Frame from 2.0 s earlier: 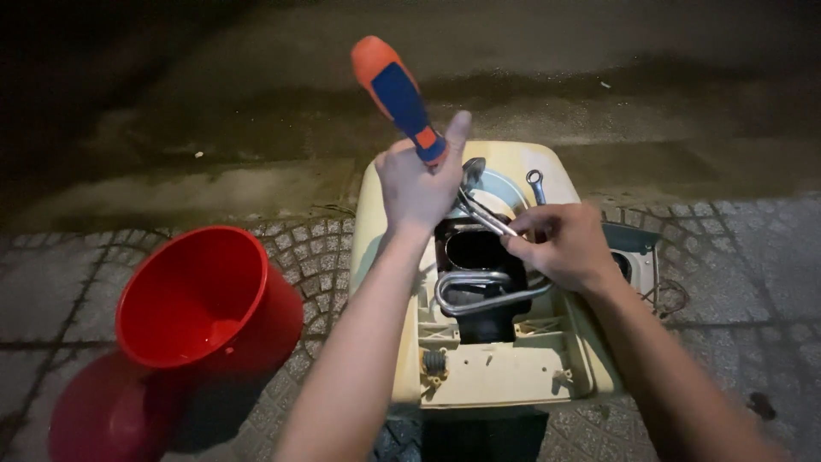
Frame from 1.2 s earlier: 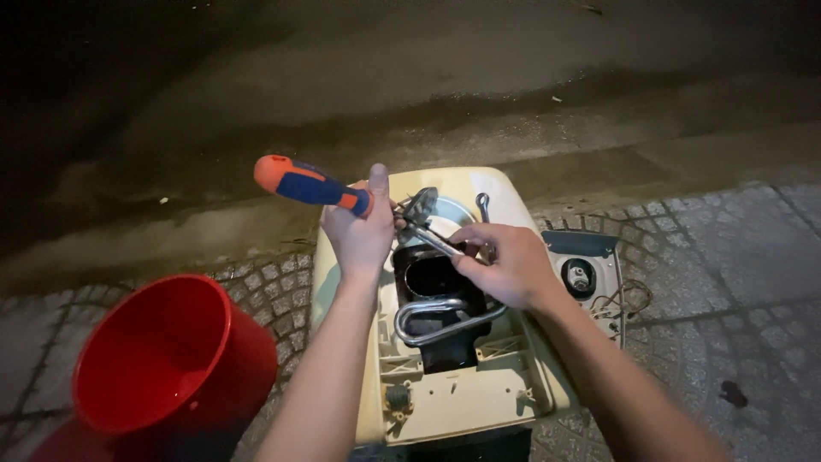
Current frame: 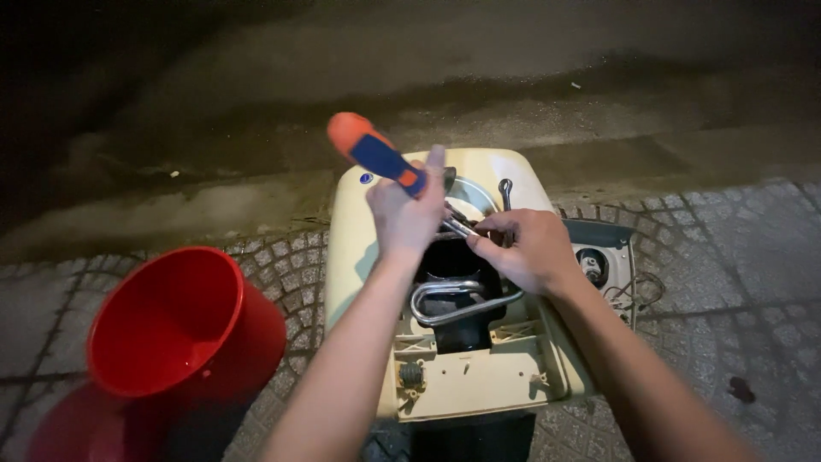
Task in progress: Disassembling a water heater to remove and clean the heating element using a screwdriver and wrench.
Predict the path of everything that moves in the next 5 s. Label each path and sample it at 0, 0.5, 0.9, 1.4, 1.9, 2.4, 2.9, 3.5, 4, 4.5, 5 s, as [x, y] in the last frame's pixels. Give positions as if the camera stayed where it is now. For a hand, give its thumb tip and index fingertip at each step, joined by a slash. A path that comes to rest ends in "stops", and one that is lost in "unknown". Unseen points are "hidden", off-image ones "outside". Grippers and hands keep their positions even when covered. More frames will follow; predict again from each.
orange and blue screwdriver: [393, 167] [368, 170] [359, 171] [351, 168] [356, 167] [357, 169] [376, 167] [365, 164] [359, 163] [337, 166] [355, 169]
left hand: [445, 151]/[436, 194] [415, 148]/[418, 194] [413, 146]/[420, 190] [405, 144]/[419, 191] [414, 142]/[424, 193] [415, 146]/[426, 194] [436, 151]/[431, 196] [421, 147]/[411, 198] [408, 143]/[411, 192] [385, 142]/[403, 178] [406, 146]/[418, 192]

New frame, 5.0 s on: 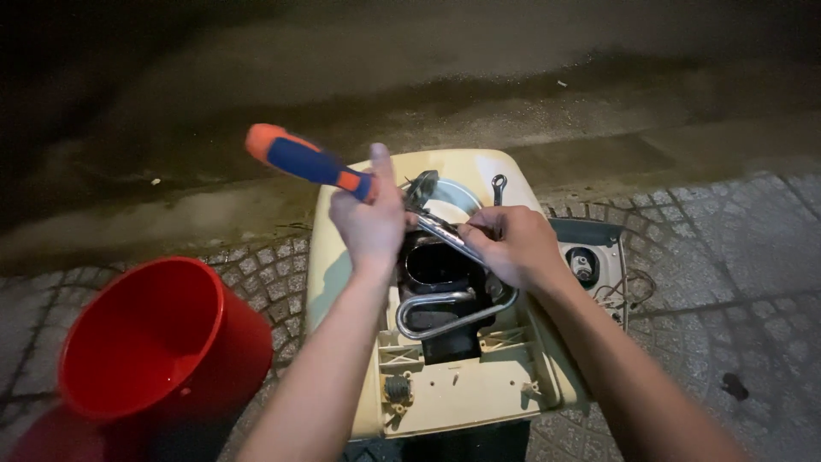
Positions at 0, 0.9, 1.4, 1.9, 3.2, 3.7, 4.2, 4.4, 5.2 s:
orange and blue screwdriver: [331, 173] [323, 175] [306, 169] [364, 187] [383, 264] stops
silver combination wrench: [498, 194] [498, 194] [508, 217] [533, 204] [527, 235] [527, 233] [534, 236] [534, 236] [470, 193]
left hand: [386, 149]/[401, 195] [374, 149]/[386, 195] [352, 157]/[364, 188] [388, 202]/[362, 195] [461, 334]/[462, 321] unknown
right hand: [462, 226]/[462, 237] [462, 229]/[462, 237] [519, 212]/[505, 199] [522, 180]/[545, 190] [483, 198]/[515, 226] [477, 198]/[502, 224] [476, 205]/[503, 228] [488, 203]/[514, 218] [478, 219]/[497, 172]

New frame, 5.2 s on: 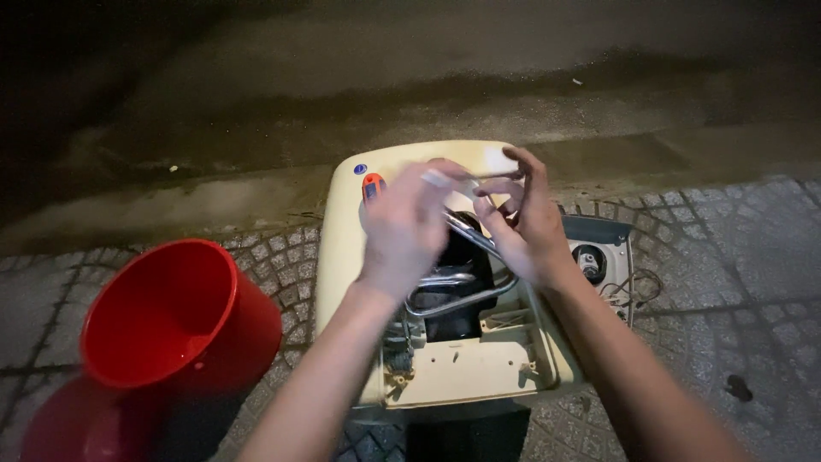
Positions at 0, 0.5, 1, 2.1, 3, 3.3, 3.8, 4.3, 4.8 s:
orange and blue screwdriver: [373, 190] [373, 190] [384, 202] [337, 127] [338, 159] [348, 161] [341, 161] [343, 162] [360, 165]
silver combination wrench: [477, 177] [434, 190] [526, 161] [473, 183] stops
left hand: [445, 175]/[457, 182] [403, 170]/[410, 175] [421, 212]/[369, 203] [344, 117]/[351, 139] [362, 159]/[356, 161] [367, 160]/[358, 157] [364, 164]/[353, 158] [376, 164]/[360, 155] [388, 169]/[374, 156]
right hand: [485, 205]/[505, 159] [460, 223]/[488, 160] [507, 185]/[499, 229] [479, 215]/[493, 246] [476, 204]/[485, 237] stops

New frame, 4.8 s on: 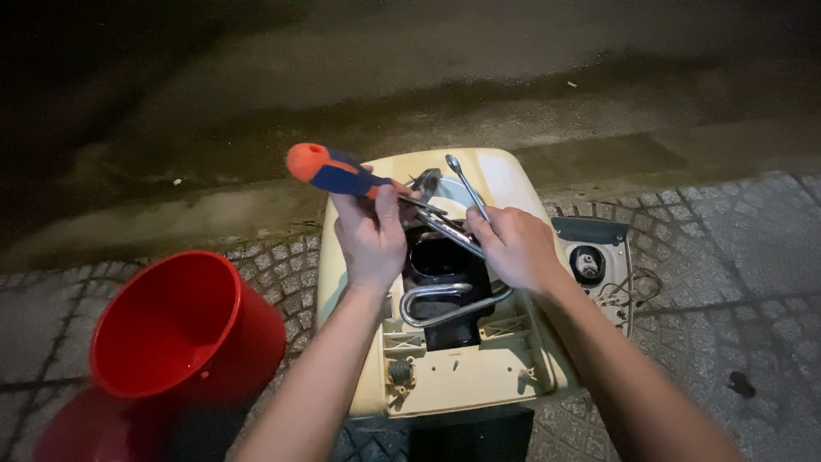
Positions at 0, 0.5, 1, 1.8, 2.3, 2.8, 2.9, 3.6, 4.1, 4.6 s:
orange and blue screwdriver: [355, 181] [356, 181] [345, 178] [363, 178] [311, 179] [371, 178] [377, 183] [375, 193] [382, 197] [365, 187]
silver combination wrench: [471, 190] [470, 190] [470, 190] [467, 192] [464, 195] [491, 191] [500, 188] [509, 192] [540, 181] [489, 141]
left hand: [383, 183]/[369, 171] [383, 184]/[371, 175] [371, 183]/[358, 167] [387, 183]/[378, 170] [330, 178]/[330, 173] [388, 188]/[376, 207] [391, 193]/[376, 209] [390, 206]/[356, 174] [388, 203]/[371, 163] [416, 189]/[403, 177]
right hand: [470, 214]/[485, 245] [472, 213]/[483, 246] [471, 215]/[480, 244] [473, 222]/[478, 240] [471, 223]/[478, 246] [480, 209]/[481, 208] [494, 205]/[497, 180] [520, 221]/[497, 175] [522, 181]/[510, 186] [482, 138]/[470, 152]

